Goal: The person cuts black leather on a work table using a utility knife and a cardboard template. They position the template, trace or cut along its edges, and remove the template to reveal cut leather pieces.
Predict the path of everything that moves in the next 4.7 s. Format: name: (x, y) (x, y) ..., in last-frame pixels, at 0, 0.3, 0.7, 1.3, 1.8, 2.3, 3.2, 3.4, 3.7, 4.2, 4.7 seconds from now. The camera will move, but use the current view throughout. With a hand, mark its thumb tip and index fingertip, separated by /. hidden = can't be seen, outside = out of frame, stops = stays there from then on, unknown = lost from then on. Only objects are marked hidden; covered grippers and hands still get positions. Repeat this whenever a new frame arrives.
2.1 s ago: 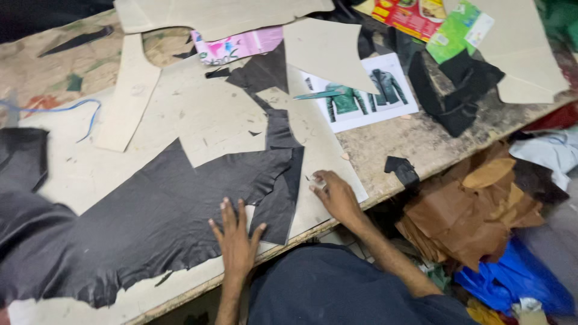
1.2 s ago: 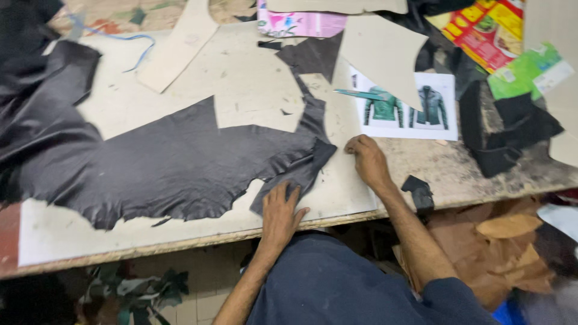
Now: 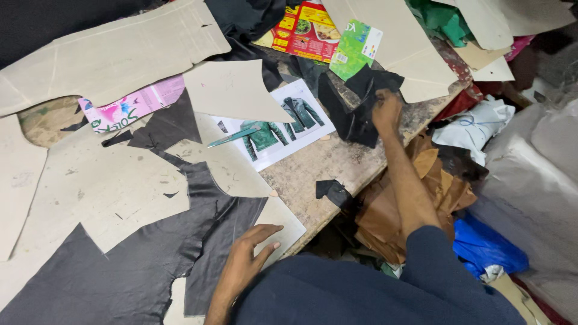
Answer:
large black leather hide: (54, 293) (54, 293) outside outside stops
black leather scrap with long tail: (366, 83) (361, 76) (354, 15) (185, 151) (197, 253) outside (232, 232) (234, 234) (229, 242) (229, 233) (250, 244)
left hand: (277, 245)/(280, 227) (283, 257)/(286, 239) (194, 244)/(179, 229) (238, 233)/(183, 205) (207, 280)/(226, 283) outside (225, 284)/(240, 288) (225, 285)/(240, 293) (207, 297)/(206, 304) (241, 271)/(220, 261) (242, 287)/(252, 286)
right hand: (380, 100)/(378, 91) (357, 80)/(376, 67) (366, 2)/(359, 1) (202, 164)/(180, 129) (206, 226)/(171, 224) outside (251, 203)/(242, 190) (245, 198)/(241, 191) (242, 218)/(244, 207) (246, 226)/(252, 219) (255, 213)/(246, 205)

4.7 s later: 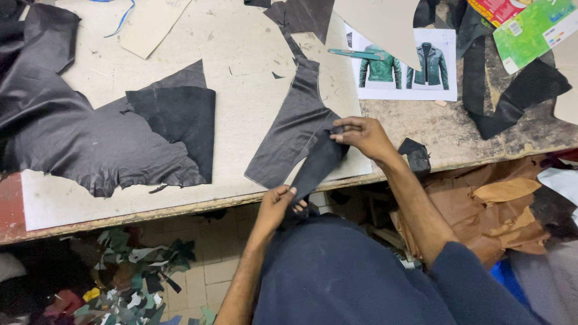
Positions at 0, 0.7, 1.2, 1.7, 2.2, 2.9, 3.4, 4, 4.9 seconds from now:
black leather scrap with long tail: (321, 161) (300, 142) (297, 143) (299, 143) (300, 143) (306, 141) (303, 144) stops
left hand: (295, 190)/(302, 194) (276, 165)/(277, 174) (266, 181)/(270, 180) (267, 182)/(250, 185) (274, 169)/(273, 166) (281, 171)/(280, 173) (277, 167)/(275, 165) (278, 167)/(272, 169) (277, 171)/(271, 173)
right hand: (342, 137)/(336, 126) (305, 150)/(302, 132) (301, 153)/(306, 132) (302, 154)/(305, 132) (301, 158)/(305, 131) (300, 160)/(304, 134) (304, 156)/(305, 132) stops

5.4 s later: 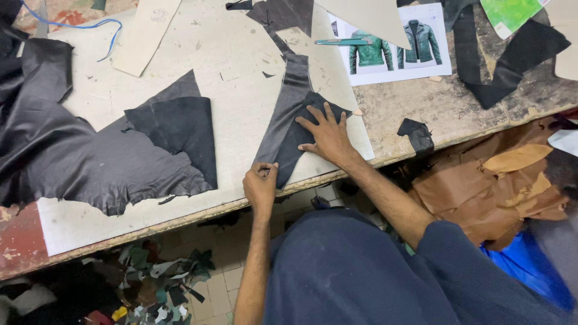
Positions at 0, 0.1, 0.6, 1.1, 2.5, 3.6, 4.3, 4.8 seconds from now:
large black leather hide: (92, 164) (92, 164) (92, 164) (92, 164) (92, 164) (112, 146) (88, 142) (88, 142)
shaped black leather panel: (286, 108) (286, 108) (286, 108) (286, 108) (304, 107) (304, 80) (203, 110) (177, 132)
black leather scrap with long tail: (296, 136) (296, 136) (300, 137) (300, 139) (507, 12) hidden (470, 19) (470, 19)
left hand: (276, 165)/(270, 168) (276, 166)/(270, 169) (275, 166)/(270, 169) (277, 167)/(271, 169) (306, 99)/(303, 90) (266, 113)/(255, 85) (111, 138)/(98, 131) (136, 124)/(134, 114)
right hand: (300, 151)/(299, 121) (300, 151)/(299, 120) (300, 152)/(299, 120) (301, 151)/(300, 120) outside (318, 39)/(326, 47) (150, 135)/(156, 127) (185, 134)/(191, 109)

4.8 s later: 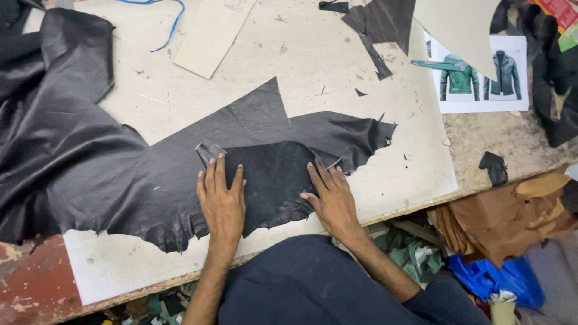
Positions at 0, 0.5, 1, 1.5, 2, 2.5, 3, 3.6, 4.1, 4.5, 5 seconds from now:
shaped black leather panel: (269, 179) (280, 170) (281, 163) (290, 163) (289, 160) (288, 162) (290, 167) (303, 176) stops
teal utility knife: (438, 65) (438, 65) (438, 65) (438, 65) (438, 65) (438, 65) (438, 65) (438, 65) (438, 65) (433, 71) (371, 144)
left hand: (243, 179)/(239, 165) (225, 158)/(217, 139) (215, 153)/(208, 143) (215, 149)/(209, 145) (214, 139)/(208, 141) (213, 140)/(207, 141) (218, 138)/(204, 131) (360, 169)/(364, 140) (371, 169)/(377, 141) (376, 171)/(374, 143) (372, 174)/(376, 145)
right hand: (304, 195)/(311, 165) (355, 163)/(359, 143) (335, 173)/(343, 150) (351, 165)/(356, 143) (348, 169)/(355, 149) (357, 167)/(356, 150) (366, 173)/(356, 155) (410, 179)/(401, 160) (461, 106)/(457, 86) (458, 83)/(456, 79) (385, 157)/(389, 139)

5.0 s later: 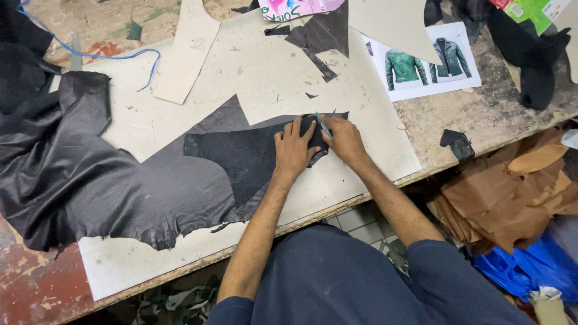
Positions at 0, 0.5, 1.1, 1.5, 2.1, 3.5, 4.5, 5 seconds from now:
teal utility knife: (326, 129) (322, 126) (320, 132) (318, 131) (343, 166) (211, 133) (358, 112) (322, 106)
triangular black leather offcut with thin strip: hidden hidden hidden hidden hidden hidden (229, 115) (252, 103)
left hand: (318, 150)/(314, 123) (306, 145)/(303, 114) (301, 152)/(299, 130) (310, 151)/(307, 121) (311, 152)/(307, 122) (227, 152)/(191, 132) (238, 158)/(194, 138) (238, 158)/(193, 140)
right hand: (322, 131)/(322, 115) (314, 131)/(312, 114) (315, 140)/(316, 123) (314, 135)/(311, 120) (331, 163)/(326, 150) (201, 131)/(195, 125) (359, 111)/(345, 108) (309, 105)/(301, 103)

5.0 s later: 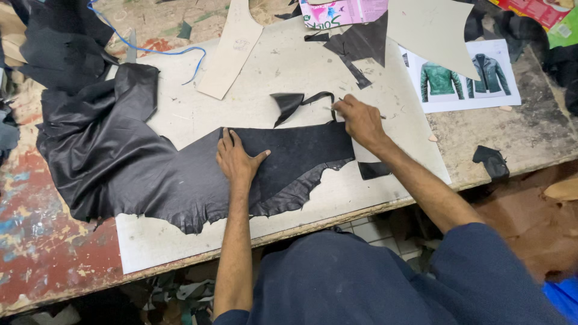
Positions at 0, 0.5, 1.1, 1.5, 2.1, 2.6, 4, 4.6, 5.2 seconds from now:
teal utility knife: (356, 113) (350, 121) (365, 117) (328, 150) (282, 172) (292, 164) (350, 156) (315, 166) (221, 134)
left hand: (269, 155)/(231, 132) (267, 153)/(229, 132) (267, 152)/(228, 130) (258, 156)/(250, 131) (259, 181)/(269, 156) (256, 182)/(268, 155) (256, 188)/(270, 160) (227, 150)/(247, 140) (220, 124)/(219, 121)
right hand: (345, 110)/(337, 107) (341, 122)/(329, 119) (359, 116)/(346, 115) (332, 149)/(322, 148) (273, 183)/(265, 183) (284, 178)/(275, 176) (350, 160)/(340, 151) (317, 171)/(312, 161) (224, 139)/(218, 133)

